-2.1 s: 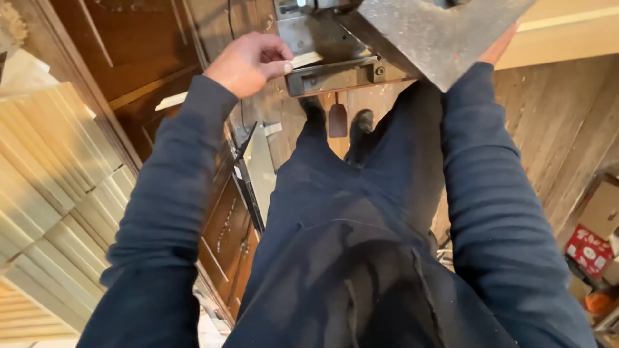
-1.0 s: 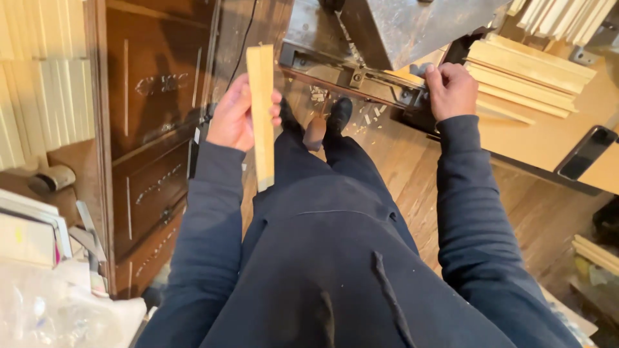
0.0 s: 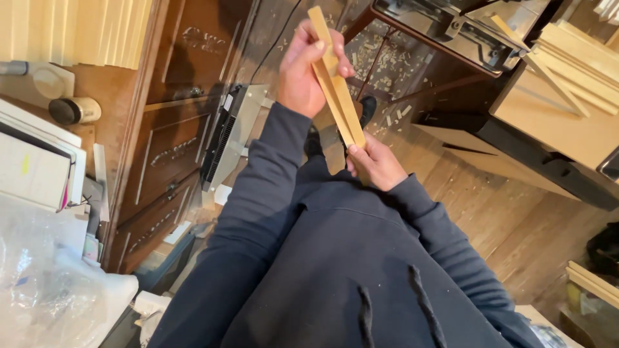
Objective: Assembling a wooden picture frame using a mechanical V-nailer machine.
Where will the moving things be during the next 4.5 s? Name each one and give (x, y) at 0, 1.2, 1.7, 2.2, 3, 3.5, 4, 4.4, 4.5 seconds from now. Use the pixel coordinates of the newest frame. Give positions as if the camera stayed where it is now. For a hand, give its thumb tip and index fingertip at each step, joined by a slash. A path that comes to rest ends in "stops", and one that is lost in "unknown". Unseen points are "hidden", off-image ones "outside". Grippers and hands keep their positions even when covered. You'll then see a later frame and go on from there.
mitred wooden frame strip: (340, 77) (354, 102) (347, 74) (353, 58) (553, 68) outside (559, 103) (567, 112) (587, 119)
mitred wooden frame strip: (330, 89) (321, 96) (318, 69) (350, 50) outside outside outside outside outside
small wooden offcut: hidden hidden hidden hidden (546, 61) (548, 78) (490, 97) (485, 91) (479, 93)
left hand: (319, 45)/(321, 36) (358, 44)/(362, 19) unknown
right hand: (352, 147)/(345, 145) (345, 137)/(334, 135) (337, 102)/(327, 107) (349, 84)/(340, 89) (520, 119)/(531, 119) (610, 128)/(607, 126) (591, 80)/(582, 83) (594, 86)/(584, 88) (607, 97)/(595, 100)

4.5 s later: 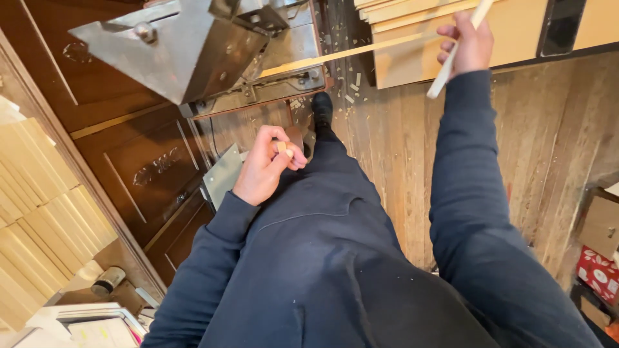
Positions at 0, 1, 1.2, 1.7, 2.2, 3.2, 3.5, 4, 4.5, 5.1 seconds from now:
long thin wooden strip: (346, 53) (384, 82) (384, 82) (394, 105) (390, 115) (405, 122) (376, 132) (383, 127) (384, 90) (383, 89)
mitred wooden frame strip: (460, 45) (376, 62) (380, 85) (394, 118) (391, 136) (382, 151) (387, 151) (384, 123) (382, 70) (378, 73)
small wooden offcut: (283, 149) hidden hidden (282, 128) (276, 148) hidden hidden hidden hidden hidden
left hand: (289, 149)/(287, 140) (314, 166)/(318, 156) (312, 155)/(318, 131) (282, 136)/(277, 120) (271, 150)/(269, 140) (305, 148)/(302, 134) (308, 151)/(305, 131) (312, 134)/(308, 119) (316, 114)/(309, 99) (313, 110)/(307, 96)
right hand: (462, 15)/(456, 23) (386, 84)/(375, 75) (389, 95)/(377, 83) (397, 110)/(390, 100) (394, 111)/(388, 101) (384, 125)/(376, 114) (380, 131)/(371, 119) (387, 120)/(377, 112) (375, 90)/(380, 82) (372, 90)/(373, 85)

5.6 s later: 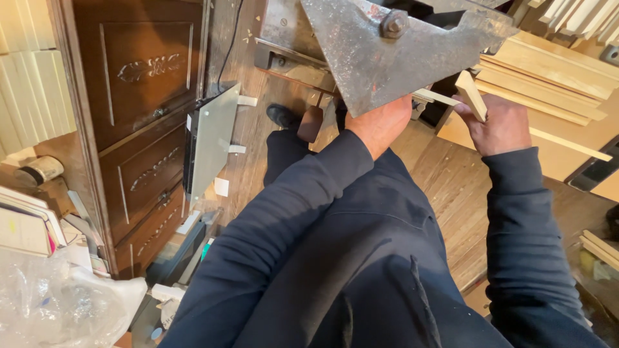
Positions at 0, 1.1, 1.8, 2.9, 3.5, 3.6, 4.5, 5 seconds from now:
mitred wooden frame strip: (473, 97) (469, 99) (484, 87) (506, 85) (500, 93) (500, 92) (498, 97) (495, 91)
left hand: (394, 100)/(396, 88) (395, 101)/(397, 90) (371, 84)/(378, 77) (407, 95)/(407, 81) (410, 94)/(407, 86) (410, 95)/(407, 87) (411, 94)/(407, 84) (408, 94)/(403, 83)
right hand: (457, 107)/(460, 97) (455, 107)/(458, 93) (460, 103)/(460, 102) (495, 115)/(486, 107) (492, 108)/(491, 108) (491, 106)/(490, 108) (489, 106)/(490, 111) (492, 107)/(484, 106)

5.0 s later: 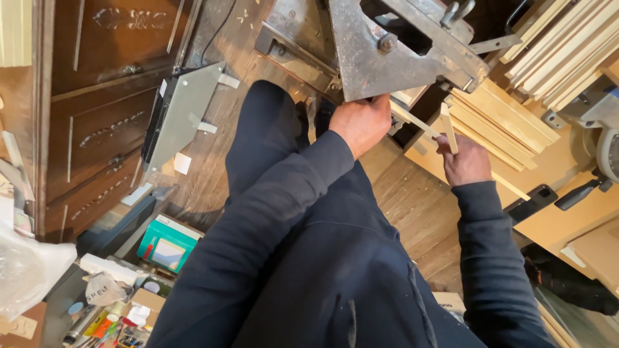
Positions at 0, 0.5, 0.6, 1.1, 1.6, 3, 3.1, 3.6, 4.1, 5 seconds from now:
long thin wooden strip: (440, 138) (442, 137) (443, 138) (443, 138) (445, 139) (444, 137) (443, 139) (446, 141) (510, 188) (488, 164)
mitred wooden frame strip: (450, 130) (451, 130) (451, 132) (449, 133) (448, 134) (448, 131) (446, 133) (443, 132) (519, 210) (514, 207)
left hand: (377, 114)/(374, 102) (380, 113)/(376, 107) (379, 111)/(376, 105) (380, 113)/(376, 106) (380, 112)/(377, 105) (380, 109)/(379, 95) (378, 109)/(378, 97) (379, 107)/(377, 94) (379, 109)/(377, 104) (404, 139)/(404, 136)
right hand: (444, 143)/(438, 140) (444, 140)/(439, 140) (445, 142)/(440, 140) (443, 142)/(444, 144) (444, 142)/(445, 142) (444, 142)/(441, 140) (445, 143)/(441, 141) (442, 143)/(441, 141) (510, 198)/(519, 193) (483, 194)/(476, 187)

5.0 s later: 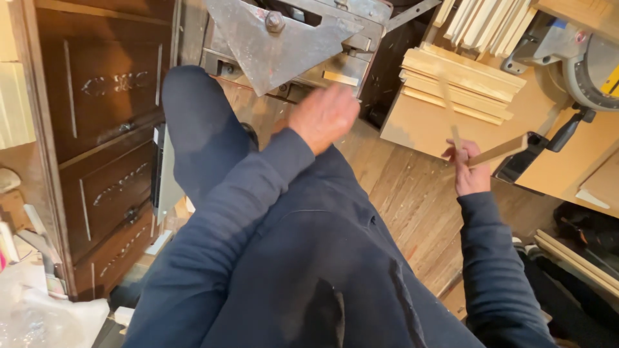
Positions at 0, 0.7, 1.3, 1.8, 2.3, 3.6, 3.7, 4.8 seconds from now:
long thin wooden strip: (452, 121) (311, 158) (220, 119) (224, 102) (240, 110) (269, 144) (269, 145) (282, 146)
mitred wooden frame strip: (491, 155) (379, 173) (367, 166) (374, 167) (414, 147) (410, 117) (411, 117) (416, 120)
small wooden offcut: hidden hidden (81, 100) (80, 91) (98, 109) (143, 138) (143, 138) (162, 150)
left hand: (344, 115)/(343, 113) (262, 140)/(260, 134) (76, 56)/(81, 58) (77, 46)/(80, 45) (90, 71)/(92, 68) (138, 99)/(139, 97) (139, 99)/(139, 97) (140, 116)/(142, 112)
right hand: (457, 151)/(449, 148) (361, 183)/(360, 194) (346, 164)/(336, 159) (355, 153)/(351, 142) (391, 141)/(385, 135) (406, 112)/(400, 114) (404, 112)/(399, 114) unknown

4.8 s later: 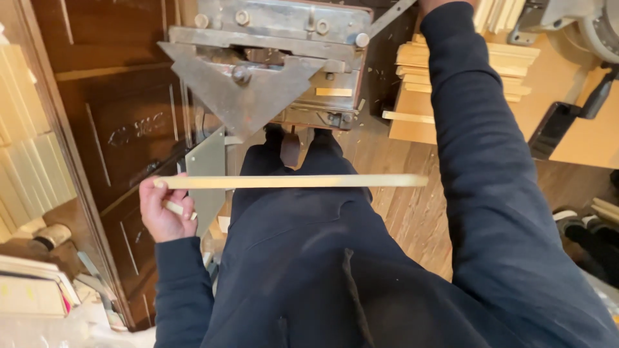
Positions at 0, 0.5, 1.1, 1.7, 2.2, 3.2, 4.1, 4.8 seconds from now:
long thin wooden strip: (290, 182) (288, 187) (238, 188) (250, 191) (275, 171) (246, 155) (281, 167) (273, 156)
mitred wooden frame strip: (426, 119) (426, 119) (426, 119) (426, 119) (426, 119) (454, 108) (355, 171) (333, 176)
small wooden offcut: (180, 210) (198, 192) (178, 190) (173, 185) (144, 175) (130, 183) (177, 178) (172, 170)
short mitred wooden strip: hidden (459, 147) (211, 161) (205, 161) (165, 145) (154, 143) (211, 142) (203, 135)
left hand: (156, 184)/(157, 180) (179, 152)/(173, 145) (167, 151)/(165, 143) (162, 143)/(159, 140) (115, 133)/(114, 132) (92, 151)/(93, 151) (154, 137)/(152, 137) (150, 135)/(147, 137)

